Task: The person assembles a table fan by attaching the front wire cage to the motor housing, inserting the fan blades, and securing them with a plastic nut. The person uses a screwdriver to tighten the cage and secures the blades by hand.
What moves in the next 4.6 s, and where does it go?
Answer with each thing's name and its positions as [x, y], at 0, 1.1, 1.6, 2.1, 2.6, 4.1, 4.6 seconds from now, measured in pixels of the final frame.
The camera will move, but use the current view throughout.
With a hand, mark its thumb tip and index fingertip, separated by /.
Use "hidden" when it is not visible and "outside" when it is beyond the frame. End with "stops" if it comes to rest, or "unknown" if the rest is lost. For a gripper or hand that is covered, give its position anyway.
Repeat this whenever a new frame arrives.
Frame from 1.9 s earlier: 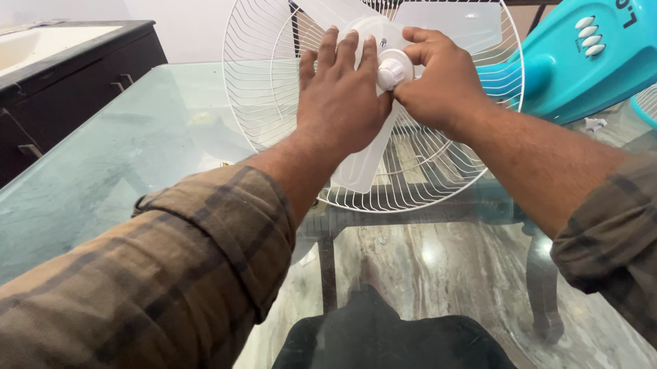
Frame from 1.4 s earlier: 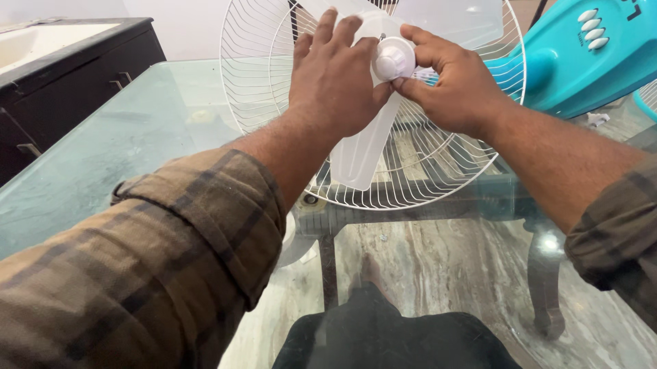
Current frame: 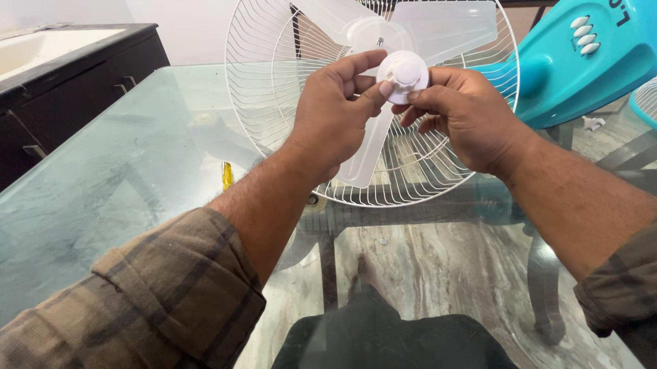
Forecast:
white plastic blade nut: [402, 76] [397, 75] [392, 43] [403, 39] [386, 43] [381, 46] [381, 48]
left hand: [393, 87]/[386, 55] [378, 79]/[383, 74] [385, 52]/[389, 54] [352, 72]/[327, 32] [363, 83]/[335, 32] [382, 97]/[370, 23] [377, 100]/[370, 22]
right hand: [416, 94]/[401, 95] [419, 84]/[409, 83] [391, 57]/[403, 41] [429, 17]/[416, 33] [390, 52]/[403, 46] [389, 97]/[398, 39] [392, 100]/[395, 30]

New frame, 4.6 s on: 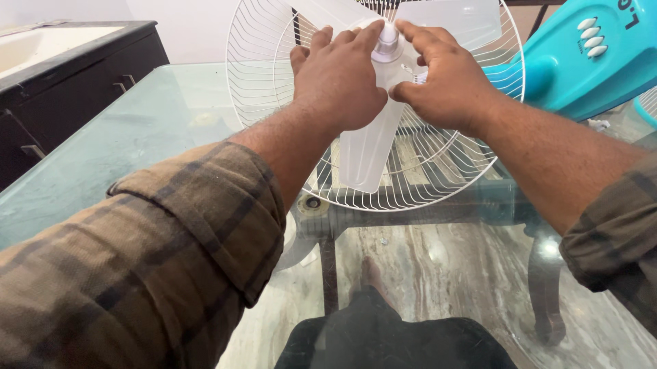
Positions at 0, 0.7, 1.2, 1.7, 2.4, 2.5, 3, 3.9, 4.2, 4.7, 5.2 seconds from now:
left hand: [381, 96]/[375, 14] [380, 95]/[374, 22] [375, 96]/[374, 32] [355, 100]/[361, 33] [355, 106]/[366, 32] [354, 107]/[367, 31] [351, 110]/[368, 36] [352, 106]/[368, 32] [351, 107]/[368, 34] [353, 108]/[367, 35] [372, 89]/[368, 69]
right hand: [398, 96]/[402, 22] [401, 100]/[407, 27] [390, 41]/[400, 15] [386, 38]/[384, 10] [386, 44]/[397, 21] [394, 50]/[390, 30] [397, 51]/[383, 34] [397, 51]/[388, 25] [387, 50]/[402, 15] [397, 50]/[387, 20] [379, 45]/[415, 23]

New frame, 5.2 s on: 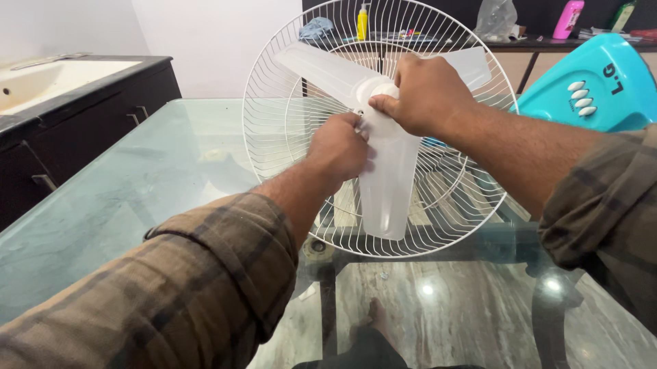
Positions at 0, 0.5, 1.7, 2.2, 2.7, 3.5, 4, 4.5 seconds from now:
left hand: [367, 145]/[363, 126] [357, 137]/[363, 132] [372, 127]/[374, 128] [376, 132]/[385, 138] [369, 112]/[380, 134] [261, 124]/[245, 126] [257, 132]/[219, 131] [274, 135]/[229, 129]
right hand: [373, 107]/[405, 88] [381, 92]/[413, 85] [372, 98]/[413, 105] [374, 102]/[409, 104] [374, 105]/[410, 110] [446, 85]/[432, 88] [405, 158]/[410, 87] [411, 163]/[417, 98]

